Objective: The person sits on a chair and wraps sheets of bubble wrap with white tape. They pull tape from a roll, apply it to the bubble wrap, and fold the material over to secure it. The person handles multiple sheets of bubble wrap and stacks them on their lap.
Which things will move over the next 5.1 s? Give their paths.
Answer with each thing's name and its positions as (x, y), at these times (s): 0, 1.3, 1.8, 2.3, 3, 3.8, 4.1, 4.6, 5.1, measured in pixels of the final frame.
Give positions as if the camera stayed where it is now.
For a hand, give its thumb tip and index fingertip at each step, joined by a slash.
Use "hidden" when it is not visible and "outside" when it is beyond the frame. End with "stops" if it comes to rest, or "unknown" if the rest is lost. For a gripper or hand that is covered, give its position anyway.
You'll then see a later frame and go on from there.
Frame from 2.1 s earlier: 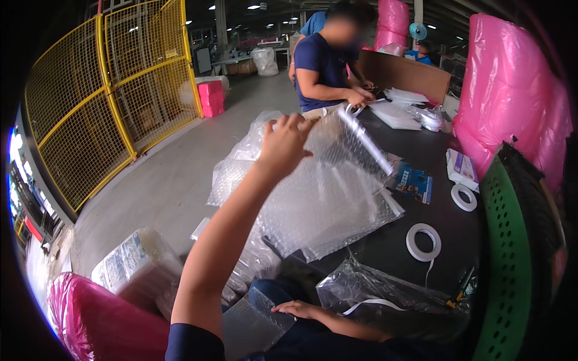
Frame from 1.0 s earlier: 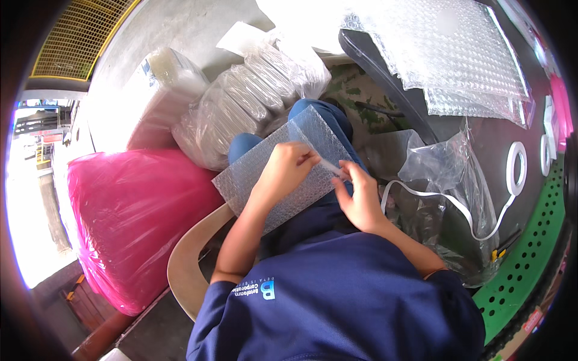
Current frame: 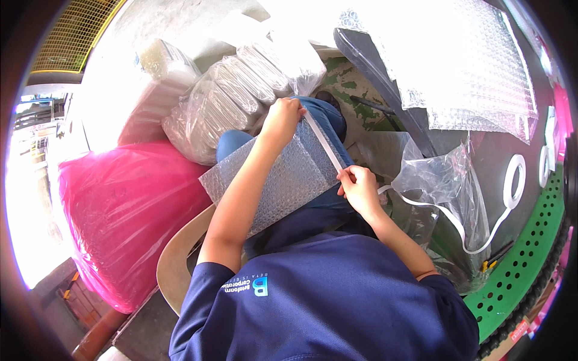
bubble wrap pouch: (275, 173) (273, 175) (273, 175) (272, 171) (272, 172) (271, 174) (266, 171) (263, 165) (268, 165)
left hand: (303, 110)/(297, 110) (302, 116)/(301, 114) (302, 114)/(300, 114) (306, 119)/(296, 105) (327, 141)/(309, 117) (328, 161)/(332, 153) (326, 176)/(335, 169) (327, 175)/(332, 171) (318, 191)/(308, 154)
right hand: (339, 170)/(339, 181) (335, 167)/(337, 172) (339, 164)/(342, 167) (348, 168)/(352, 174) (343, 168)/(347, 179) (346, 178)/(350, 171) (341, 175)/(343, 174) (339, 172)/(342, 174) (355, 159)/(352, 156)

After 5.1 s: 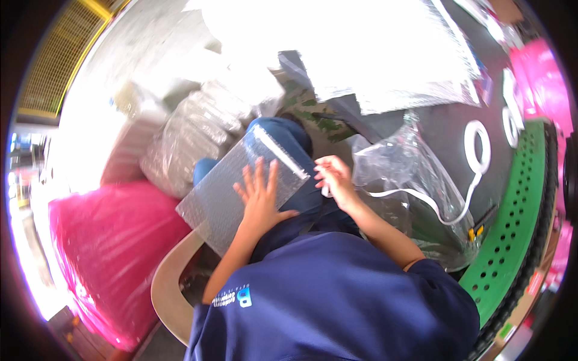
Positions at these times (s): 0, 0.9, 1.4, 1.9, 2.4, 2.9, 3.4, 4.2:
white tape roll: (477, 147) (477, 147) (477, 147) (477, 147) (477, 147) (475, 146) (468, 146) (462, 146)
bubble wrap pouch: (242, 188) (338, 9) stops
left hand: (291, 203)/(275, 170) (428, 161)/(448, 130) (270, 199)/(269, 197) (273, 197)/(273, 197) (123, 231)/(125, 213) (116, 225)/(116, 214) (106, 211)/(108, 196) (139, 144)/(140, 143)
right hand: (319, 166)/(316, 164) (305, 178)/(300, 161) (326, 211)/(319, 196) (359, 209)/(390, 193) (380, 206)/(385, 200) (477, 177)/(480, 155) (454, 158)/(463, 148) (481, 120)/(487, 113)

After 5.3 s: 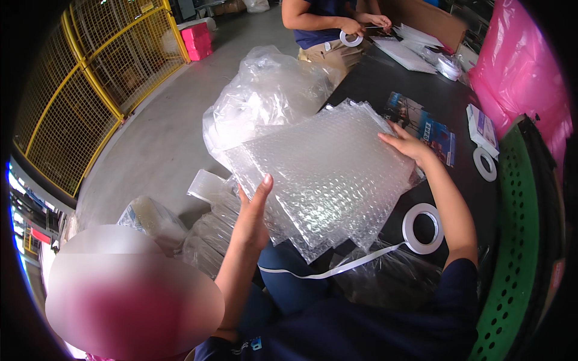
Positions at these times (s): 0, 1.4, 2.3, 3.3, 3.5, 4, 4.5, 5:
stack of taped bubble wrap pouches: (325, 176) (365, 135) (372, 141) (360, 90) (360, 95) (460, 126) (451, 150) (451, 150)
large clear plastic bag of pouches: (262, 99) (262, 99) (262, 99) (262, 99) (262, 99) (262, 99) (262, 99) (236, 125)
left hand: (264, 178)/(252, 174) (316, 210)/(296, 143) (336, 201)/(295, 150) (317, 165)/(322, 151) (335, 164)/(333, 150) (280, 221)/(278, 205) (233, 270)/(229, 267) (226, 225)/(203, 221)
right hand: (379, 134)/(388, 124) (381, 186)/(376, 104) (473, 58)/(443, 30) (391, 138)/(406, 112) (394, 128)/(407, 101) (491, 132)/(481, 130) (408, 65)/(405, 35) (219, 140)/(221, 140)

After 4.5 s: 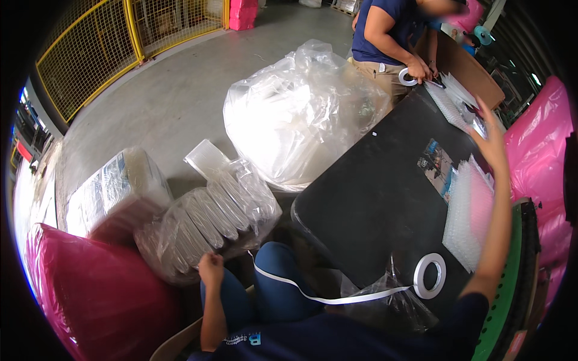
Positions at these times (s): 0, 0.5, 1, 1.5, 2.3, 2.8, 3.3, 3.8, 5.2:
large clear plastic bag of pouches: (303, 116) (279, 110) (277, 120) (283, 127) (289, 134) (282, 135) (282, 138) (284, 137) (261, 206)
stack of plain bubble wrap pouches: hidden hidden hidden hidden hidden (278, 148) (276, 144) (266, 129) (156, 226)
left hand: (219, 259)/(214, 254) (228, 212)/(203, 199) (221, 177)/(205, 161) (283, 149)/(271, 136) (281, 167)/(273, 143) (256, 150)/(251, 138) (250, 156)/(241, 135) (242, 140)/(236, 132) (169, 266)/(167, 253)
right hand: (470, 126)/(479, 99) (252, 118)/(253, 119) (328, 93)/(342, 89) (289, 88)/(288, 92) (311, 153)/(298, 132) (306, 171)/(289, 156) (291, 171)/(278, 167) (282, 161)/(267, 155) (384, 52)/(358, 44)

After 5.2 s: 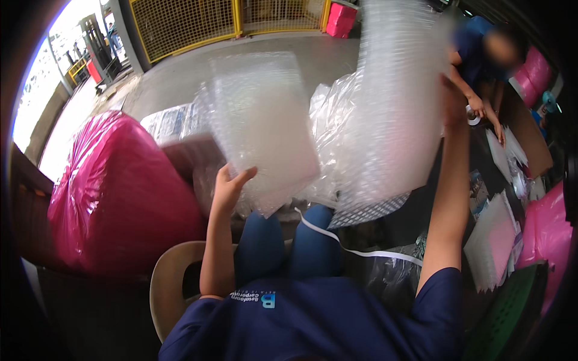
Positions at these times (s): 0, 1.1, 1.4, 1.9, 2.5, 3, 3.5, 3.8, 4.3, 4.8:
stack of plain bubble wrap pouches: (266, 131) (258, 204) (266, 196) (292, 248) (286, 243) (288, 244) (285, 246) (279, 241) (307, 243) (305, 242)
bubble wrap pouch: hidden hidden hidden hidden (288, 236) (261, 211) (236, 188) (272, 229) (274, 239) (275, 240)
left hand: (254, 169)/(253, 162) (248, 249)/(220, 203) (257, 242)/(224, 205) (287, 282)/(289, 247) (306, 222)/(295, 201) (278, 199)/(264, 191) (201, 192)/(203, 187) (237, 214)/(203, 207) (293, 232)/(293, 209) (324, 198)/(312, 190)
right hand: (442, 76)/(429, 69) (289, 222)/(291, 187) (300, 218)/(300, 189) (351, 214)/(334, 220) (327, 221)/(341, 208) (339, 225)/(344, 214) (311, 231)/(320, 212) (306, 231)/(306, 225) (356, 229)/(355, 231) (353, 218)/(353, 221)

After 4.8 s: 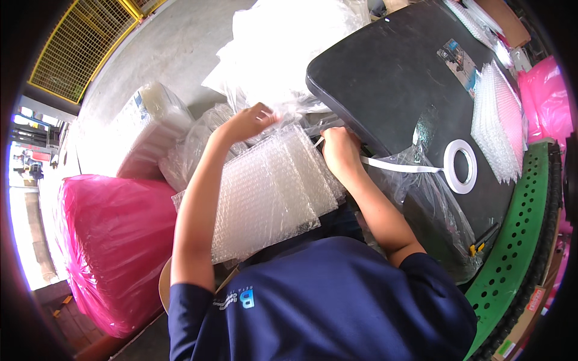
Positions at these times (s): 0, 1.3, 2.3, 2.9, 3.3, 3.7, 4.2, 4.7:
white tape roll: (461, 166) (461, 166) (461, 166) (461, 166) (461, 166) (461, 166) (458, 166) (459, 144)
stack of plain bubble wrap pouches: (284, 185) (274, 209) (272, 206) (261, 201) (262, 212) stops
bubble wrap pouch: (253, 199) (260, 218) (257, 216) (255, 201) (257, 197) stops
left hand: (281, 129)/(267, 124) (282, 166)/(278, 149) (276, 160)/(277, 141) (264, 146)/(253, 153) (271, 124)/(280, 127) (276, 147)/(278, 133) (239, 142)/(247, 125) (79, 175)/(81, 174)
right hand: (325, 136)/(327, 139) (328, 154)/(305, 121) (304, 91)/(300, 90) (428, 191)/(424, 135) (333, 195)/(319, 157) (329, 200)/(336, 156) (445, 166)/(454, 147) (451, 152)/(454, 149)

